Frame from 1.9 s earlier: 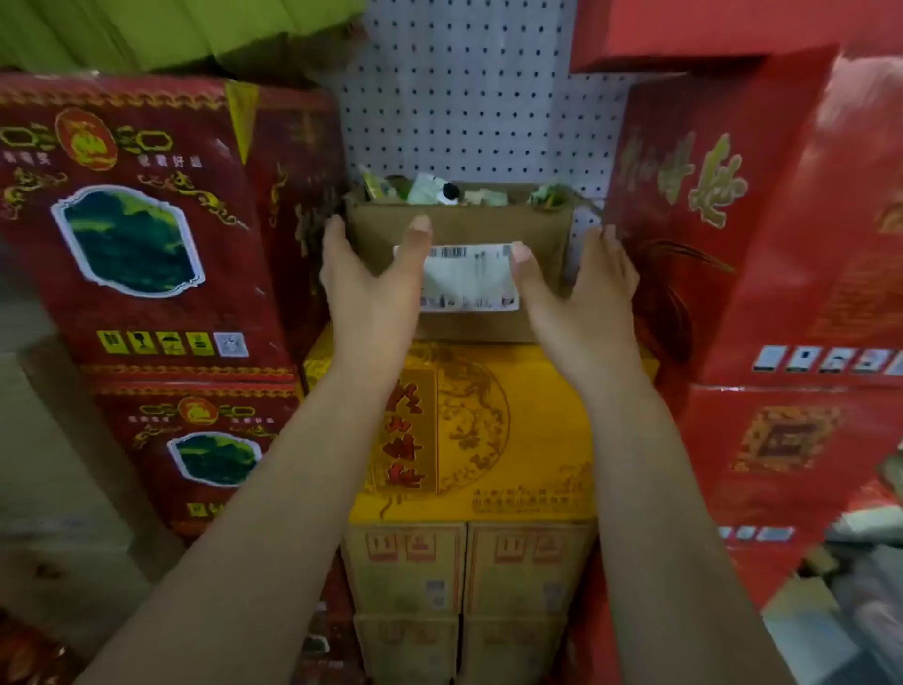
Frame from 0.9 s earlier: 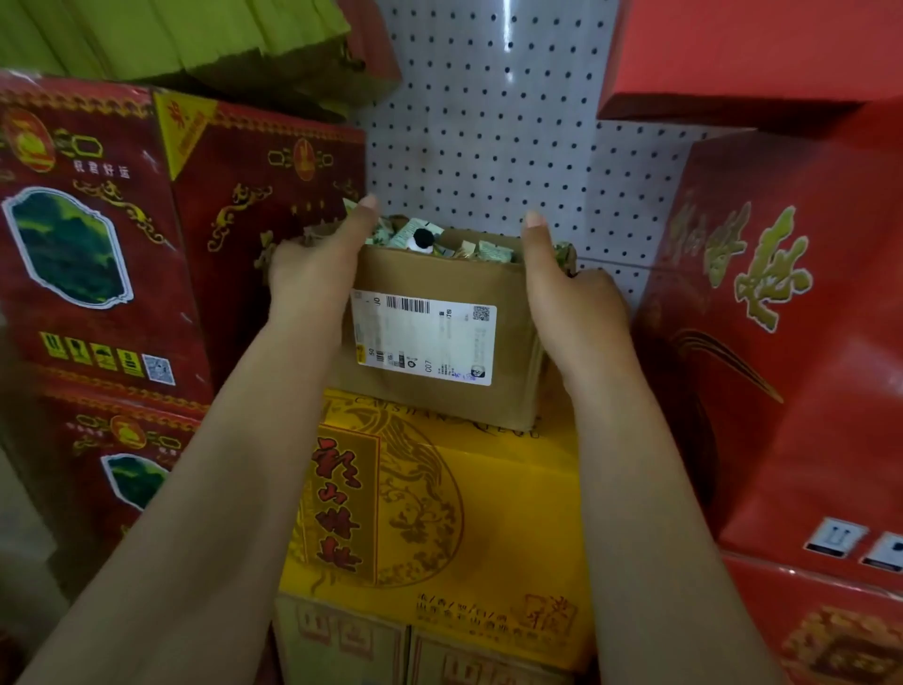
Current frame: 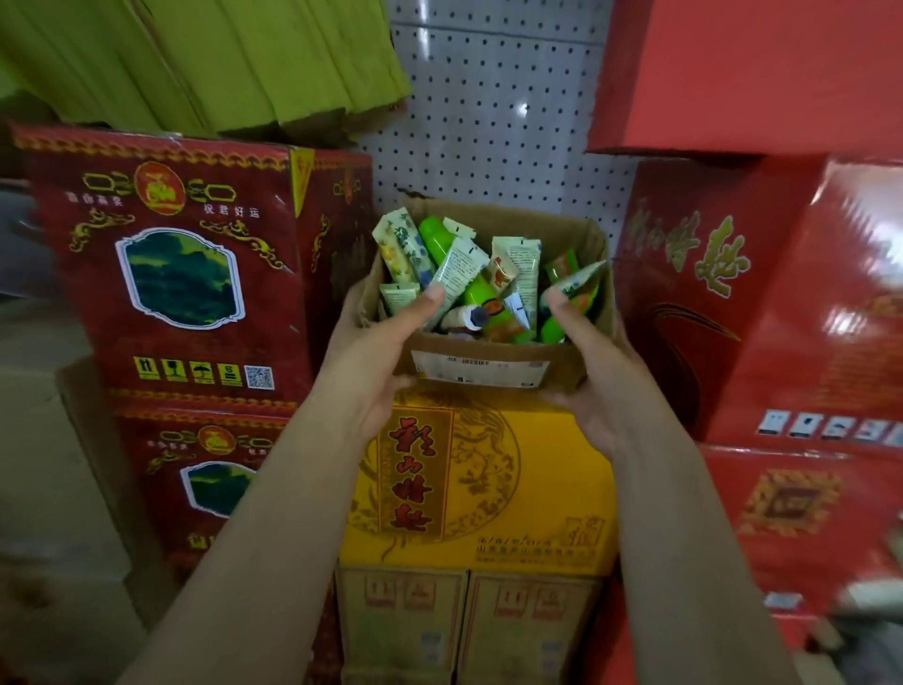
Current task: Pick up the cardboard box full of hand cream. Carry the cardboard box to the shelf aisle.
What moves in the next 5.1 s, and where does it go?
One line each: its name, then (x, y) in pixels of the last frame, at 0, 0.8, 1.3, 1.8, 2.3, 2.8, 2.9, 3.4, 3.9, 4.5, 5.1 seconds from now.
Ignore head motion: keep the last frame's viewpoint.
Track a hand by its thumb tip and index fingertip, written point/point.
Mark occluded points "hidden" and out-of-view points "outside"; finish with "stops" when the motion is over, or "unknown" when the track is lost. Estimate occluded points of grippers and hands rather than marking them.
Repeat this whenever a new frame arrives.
brown cardboard box of hand cream: (487, 294) (403, 489) outside hidden hidden hidden hidden hidden hidden hidden hidden
left hand: (452, 291)/(403, 262) (310, 567)/(246, 478) outside unknown
right hand: (543, 289)/(571, 279) (512, 504)/(511, 467) outside unknown

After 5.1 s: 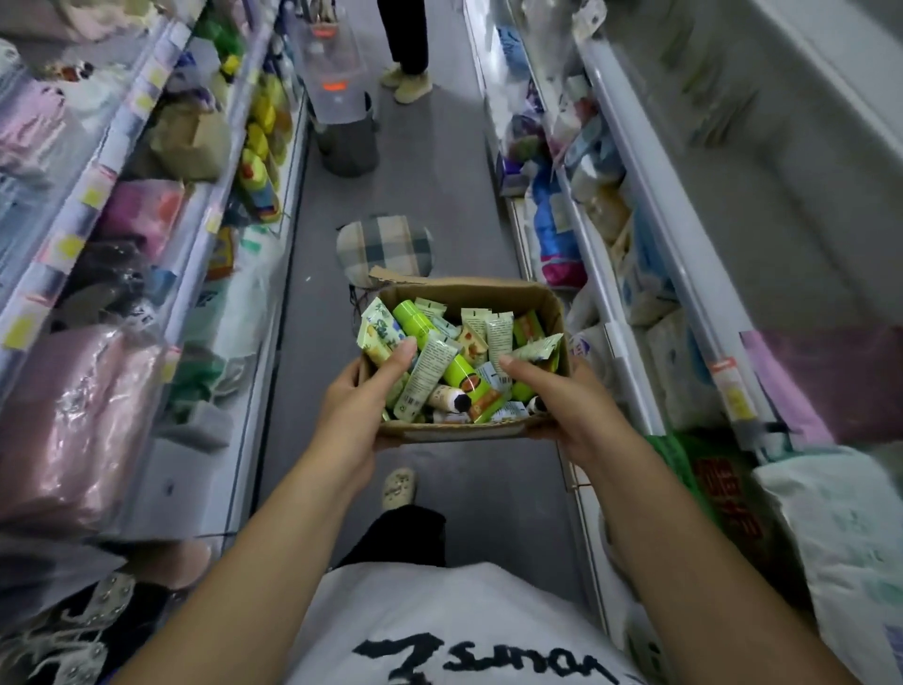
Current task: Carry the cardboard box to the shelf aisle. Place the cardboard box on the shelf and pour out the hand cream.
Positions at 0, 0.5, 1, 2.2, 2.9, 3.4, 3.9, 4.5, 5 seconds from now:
brown cardboard box of hand cream: (463, 359) (452, 213) (551, 119) (725, 181) (767, 204) (785, 207) (818, 249) (794, 233) (789, 233)
left hand: (416, 341)/(412, 346) (411, 189)/(412, 199) (525, 88)/(516, 104) (738, 136)/(734, 151) (757, 172)/(767, 175) (779, 189)/(791, 184) (839, 207)/(850, 217) (779, 194)/(777, 227) (799, 170)/(802, 192)
right hand: (498, 358)/(517, 350) (477, 227)/(501, 235) (568, 135)/(585, 145) (737, 202)/(712, 249) (762, 212)/(757, 263) (780, 195)/(799, 264) (793, 217)/(832, 288) (745, 201)/(763, 269) (730, 202)/(763, 256)

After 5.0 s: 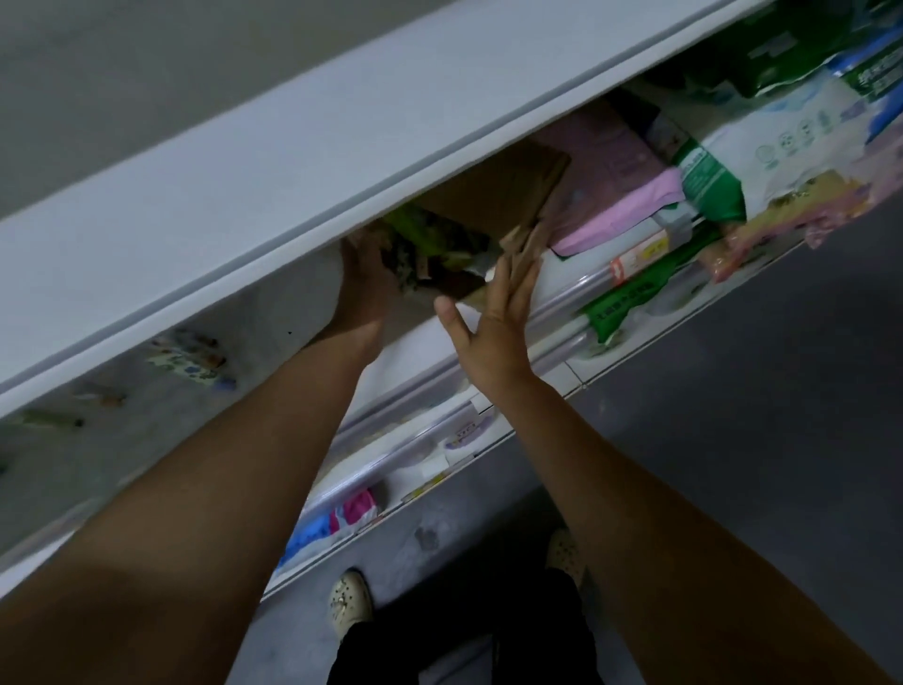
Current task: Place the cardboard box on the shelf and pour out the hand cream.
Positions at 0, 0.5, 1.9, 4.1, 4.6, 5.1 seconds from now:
brown cardboard box of hand cream: (473, 226) (485, 239) (488, 208) (496, 217) (524, 201) (536, 200)
left hand: (361, 228)/(357, 227) (371, 265)/(388, 274) (494, 207)/(516, 252) (459, 239)/(461, 247) (505, 231)/(517, 242) (536, 233)/(494, 270)
right hand: (435, 300)/(501, 250) (532, 303)/(540, 274) (511, 170)/(503, 198) unknown

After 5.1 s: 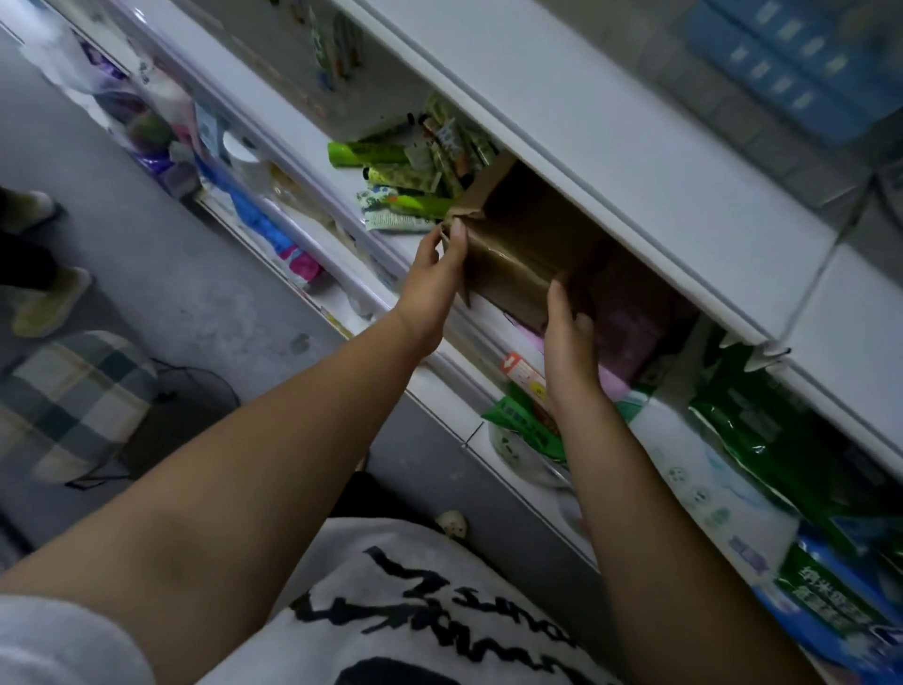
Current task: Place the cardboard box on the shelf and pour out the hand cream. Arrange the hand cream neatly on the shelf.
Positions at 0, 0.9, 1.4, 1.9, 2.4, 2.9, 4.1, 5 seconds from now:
brown cardboard box of hand cream: (525, 243) (496, 224) stops
blue floral hand cream tube: hidden hidden hidden hidden (342, 94) (374, 123) (249, 68) outside
bright green hand cream tube: (367, 153) (367, 153) (367, 153) (367, 153) (367, 153) (373, 148) (296, 115) (243, 4)
left hand: (464, 221)/(448, 224) (230, 164)/(247, 190) (220, 88)/(238, 121) (267, 67)/(275, 98) (320, 95)/(331, 95) (383, 124)/(363, 131) (248, 81)/(260, 79) outside
right hand: (551, 283)/(557, 295) (320, 192)/(338, 211) (325, 131)/(329, 150) (347, 137)/(349, 149) (332, 162)/(332, 172) (362, 157)/(360, 154) (262, 117)/(297, 123) (210, 2)/(228, 11)

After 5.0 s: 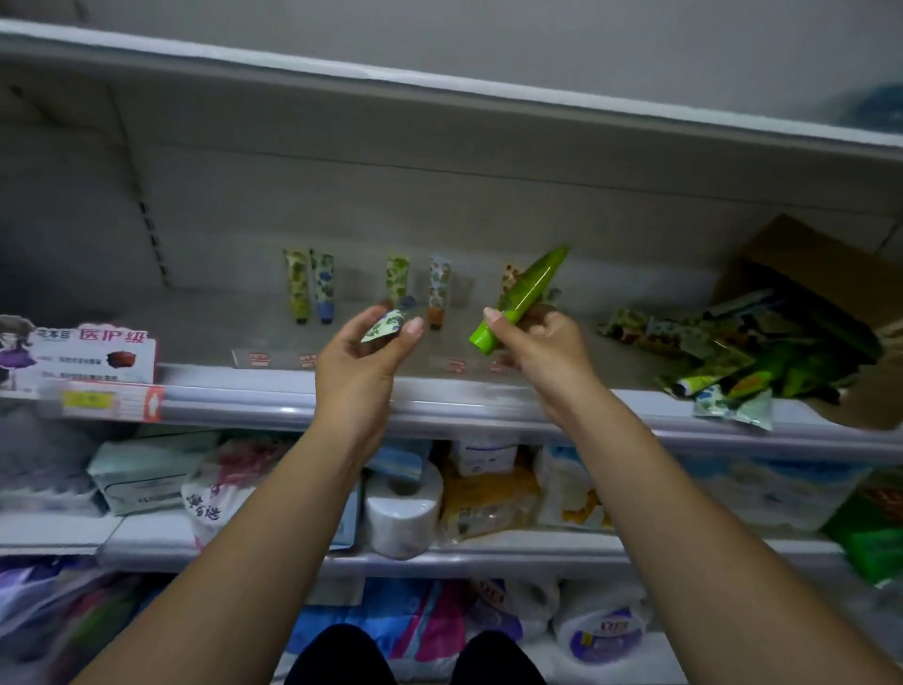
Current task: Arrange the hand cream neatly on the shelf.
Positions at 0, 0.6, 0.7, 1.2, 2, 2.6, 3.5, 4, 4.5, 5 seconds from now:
blue floral hand cream tube: (388, 323) (334, 342) (346, 332) (485, 335) (512, 343) (503, 339) (520, 366) (499, 346) (515, 360) (589, 299)
bright green hand cream tube: (521, 297) (447, 292) (455, 294) (592, 297) (604, 269) (568, 278) (548, 277) (563, 275) stops
left hand: (421, 323)/(394, 308) (323, 294)/(336, 312) (355, 292)/(351, 306) (488, 289)/(505, 315) (522, 305)/(523, 349) (511, 314)/(515, 339) (497, 309)/(510, 331) (503, 307)/(514, 341) (502, 300)/(514, 346) (480, 301)/(498, 332)
right hand: (486, 312)/(495, 313) (425, 318)/(425, 302) (437, 322)/(435, 299) (598, 304)/(579, 307) (594, 274)/(609, 283) (552, 289)/(571, 285) (547, 303)/(554, 301) (605, 290)/(605, 290) (514, 387)/(514, 366) (573, 326)/(583, 323)

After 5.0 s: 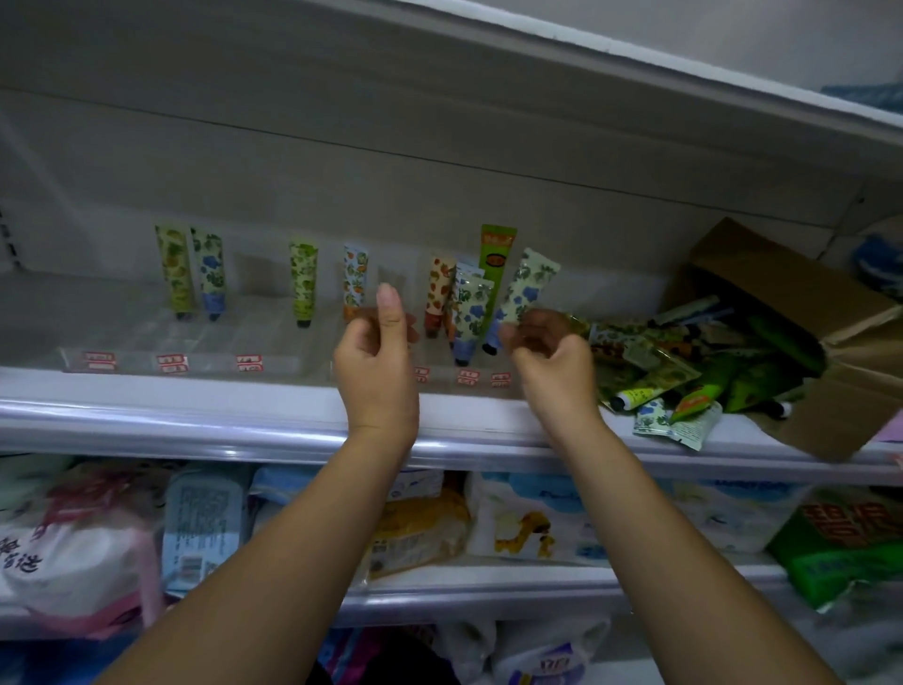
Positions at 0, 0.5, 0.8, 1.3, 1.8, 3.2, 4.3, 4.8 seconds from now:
blue floral hand cream tube: (519, 297) (479, 319) stops
bright green hand cream tube: (705, 390) (705, 390) (705, 390) (705, 390) hidden (702, 370) (399, 486) (419, 488)
bunch of floral hand cream tubes: (666, 412) (666, 412) (666, 412) (666, 412) hidden (661, 396) (316, 610) (258, 591)
left hand: (382, 291)/(408, 331) (381, 293)/(413, 337) (383, 294)/(415, 337) (409, 296)/(432, 346) (537, 361)/(503, 390) (669, 370)/(683, 377) (326, 509)/(387, 531) (325, 550)/(325, 551)
right hand: (502, 328)/(513, 325) (471, 347)/(480, 342) (467, 357)/(473, 346) (466, 358)/(484, 351) (675, 327)/(672, 328) (714, 368)/(711, 369) (402, 495)/(402, 458) (412, 506)/(434, 444)

